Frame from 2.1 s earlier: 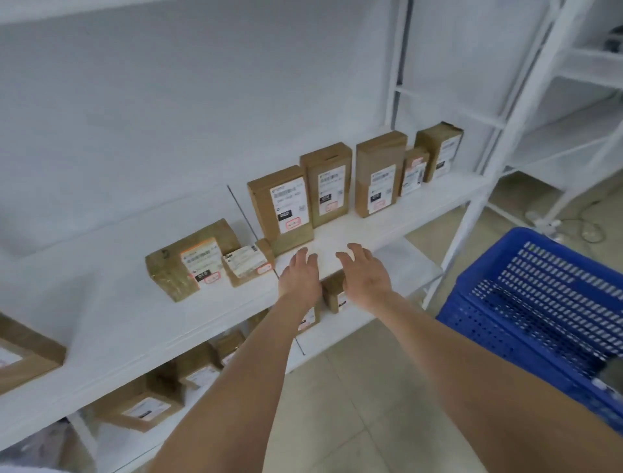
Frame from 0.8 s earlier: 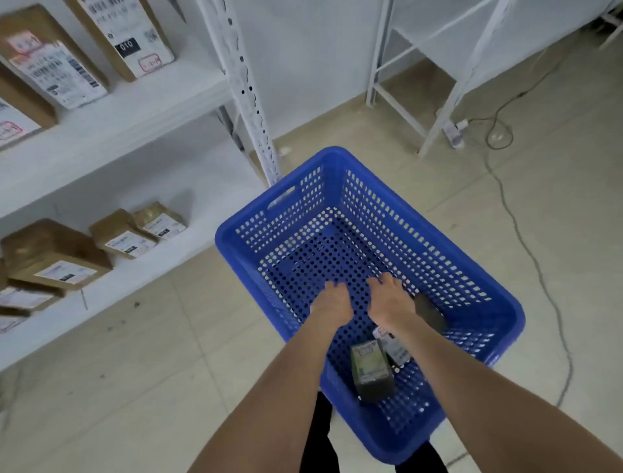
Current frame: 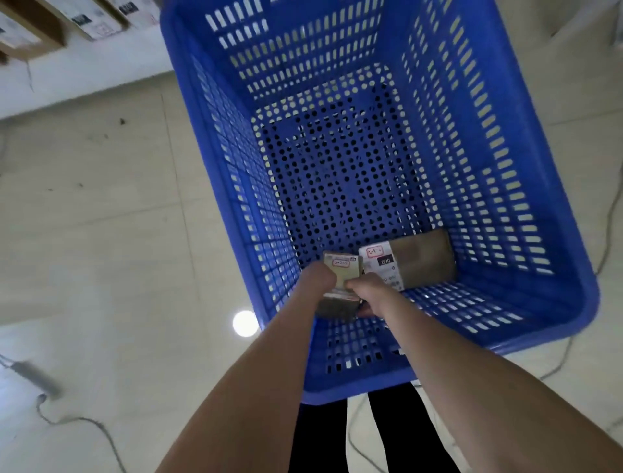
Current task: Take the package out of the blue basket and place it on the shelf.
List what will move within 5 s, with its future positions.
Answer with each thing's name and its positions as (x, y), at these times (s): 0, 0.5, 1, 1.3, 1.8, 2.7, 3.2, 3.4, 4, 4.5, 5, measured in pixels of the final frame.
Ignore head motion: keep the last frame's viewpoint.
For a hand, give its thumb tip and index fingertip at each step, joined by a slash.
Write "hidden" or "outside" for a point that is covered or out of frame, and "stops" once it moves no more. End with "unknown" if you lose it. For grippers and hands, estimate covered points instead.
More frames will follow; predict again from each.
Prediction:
small taped box with yellow label: (340, 285) (353, 164) outside hidden hidden hidden hidden hidden hidden hidden hidden
left hand: (325, 277)/(327, 286) (317, 170)/(309, 158) outside unknown
right hand: (345, 285)/(345, 287) (371, 193)/(378, 174) outside unknown

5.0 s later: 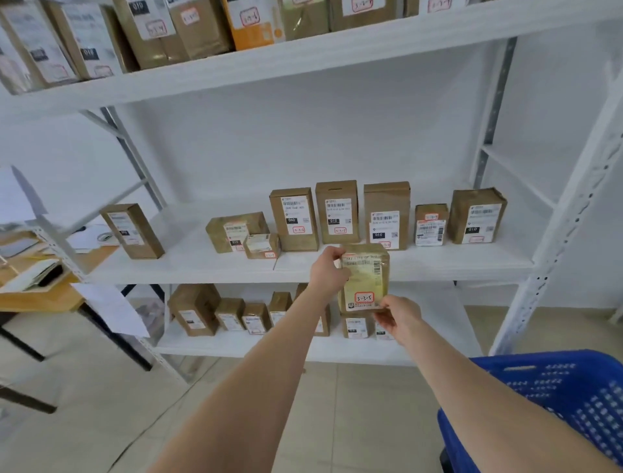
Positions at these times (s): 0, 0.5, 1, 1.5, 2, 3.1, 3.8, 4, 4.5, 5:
small taped box with yellow label: (363, 280) (325, 256) (309, 254) (315, 250) (311, 244) (312, 238) stops
left hand: (345, 271)/(342, 251) (303, 243)/(302, 236) (284, 245)/(285, 239) (291, 243)/(291, 237) (290, 247)/(300, 228) (294, 241)/(303, 221) (292, 240)/(301, 220) (291, 238)/(300, 221) (367, 273)/(383, 255) (527, 413)/(540, 396)
right hand: (378, 309)/(379, 306) (335, 275)/(335, 273) (305, 266)/(304, 264) (311, 260)/(313, 260) (310, 250)/(306, 226) (313, 242)/(310, 218) (316, 243)/(312, 216) (320, 246)/(318, 217) (389, 292)/(398, 259) (562, 449)/(580, 405)

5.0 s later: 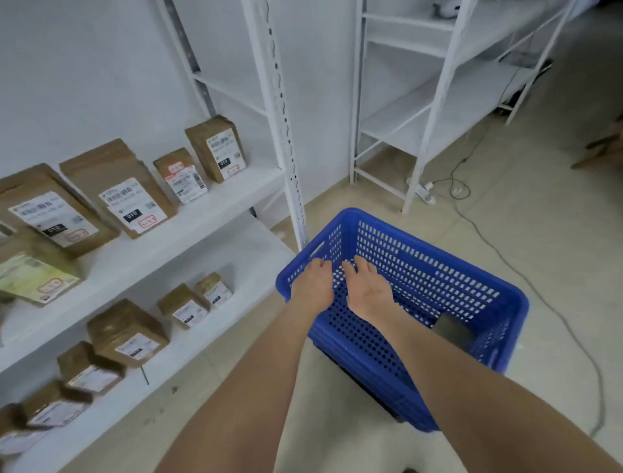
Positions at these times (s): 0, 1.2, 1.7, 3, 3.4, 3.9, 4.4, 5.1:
long flat cardboard box with 060 label: (453, 332) (453, 332) (451, 342) (429, 208) (434, 216) (379, 267) (187, 399) outside
left hand: (325, 286)/(326, 268) (431, 354)/(415, 348) (427, 364)/(430, 363) (391, 241)/(357, 248) (386, 245)/(353, 245) (319, 312)/(290, 291) outside/(76, 430) outside
right hand: (351, 292)/(346, 256) (443, 340)/(427, 327) (442, 353)/(427, 343) (437, 212)/(433, 215) (448, 206)/(438, 204) (395, 244)/(396, 245) (237, 336)/(244, 341) outside

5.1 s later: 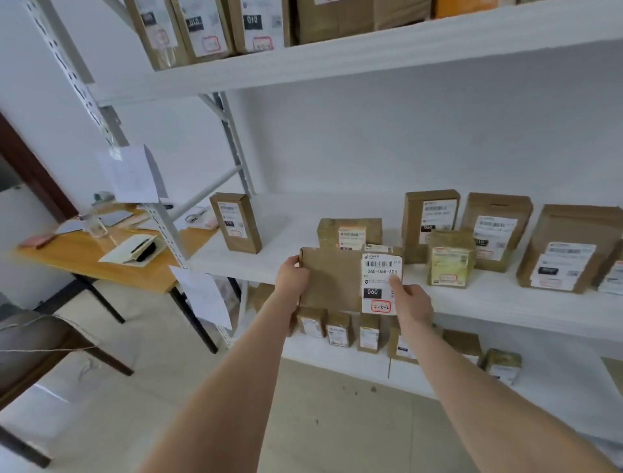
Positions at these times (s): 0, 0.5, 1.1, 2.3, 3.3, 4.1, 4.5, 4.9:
long flat cardboard box with 060 label: (350, 280) (293, 247) (281, 245) (286, 244) (286, 243) (288, 235) stops
left hand: (303, 272)/(300, 256) (262, 226)/(259, 229) (250, 232)/(249, 237) (265, 251)/(271, 238) (266, 252)/(275, 233) (268, 243)/(278, 226) (270, 231)/(279, 212) (268, 232)/(278, 214)
right hand: (396, 274)/(394, 290) (321, 251)/(326, 253) (305, 255)/(304, 256) (292, 270)/(290, 245) (292, 251)/(291, 233) (293, 235)/(291, 214) stops

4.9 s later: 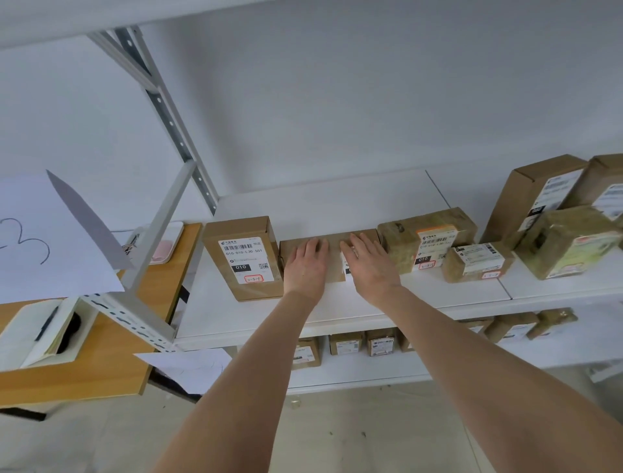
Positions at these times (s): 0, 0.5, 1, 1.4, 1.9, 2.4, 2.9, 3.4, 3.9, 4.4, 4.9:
left hand: (315, 266)/(323, 234) (325, 266)/(330, 237) (464, 295)/(477, 271) outside outside outside outside outside unknown
right hand: (359, 265)/(344, 232) (389, 279)/(379, 239) (516, 328)/(514, 283) outside outside outside outside outside unknown

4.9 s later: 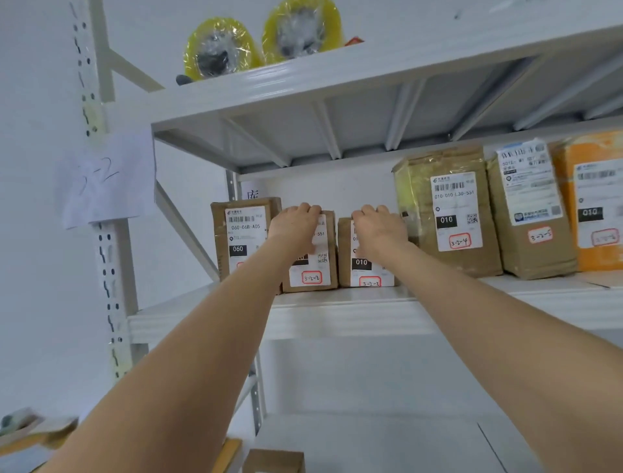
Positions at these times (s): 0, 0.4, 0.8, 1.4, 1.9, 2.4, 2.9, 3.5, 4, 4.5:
left hand: (314, 249)/(315, 205) (280, 199)/(270, 184) (332, 185)/(322, 164) (465, 180)/(449, 145) (450, 183)/(438, 145) (518, 153)/(516, 116) outside (610, 175)/(596, 131) outside outside
right hand: (360, 244)/(357, 217) (348, 243)/(356, 206) (376, 213)/(380, 181) (492, 219)/(567, 177) (478, 225)/(544, 181) (574, 191)/(604, 150) outside outside outside outside

